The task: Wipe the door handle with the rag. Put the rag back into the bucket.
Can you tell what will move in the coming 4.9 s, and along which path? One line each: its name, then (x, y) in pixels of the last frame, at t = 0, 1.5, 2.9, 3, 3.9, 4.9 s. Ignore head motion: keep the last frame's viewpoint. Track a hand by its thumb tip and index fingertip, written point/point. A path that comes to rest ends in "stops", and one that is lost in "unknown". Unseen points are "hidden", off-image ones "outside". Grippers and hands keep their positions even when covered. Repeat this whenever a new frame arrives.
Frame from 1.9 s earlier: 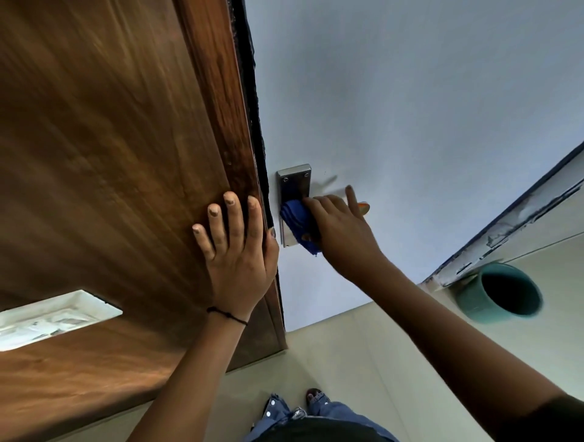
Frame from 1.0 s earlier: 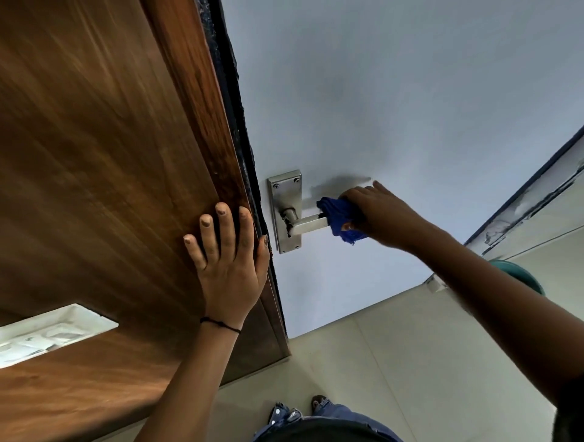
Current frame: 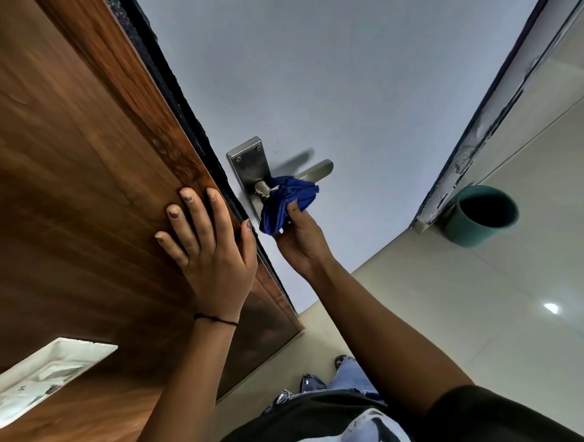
blue cloth rag: (287, 202) (290, 218) (306, 181) (328, 169) outside (529, 182)
left hand: (240, 218)/(207, 192) (242, 224)/(208, 193) (242, 225)/(210, 193) (243, 225)/(210, 192) outside (526, 182)/(521, 180)
right hand: (286, 201)/(277, 194) (290, 214)/(299, 206) (310, 184)/(301, 157) (332, 179)/(323, 151) outside (531, 185)/(532, 183)

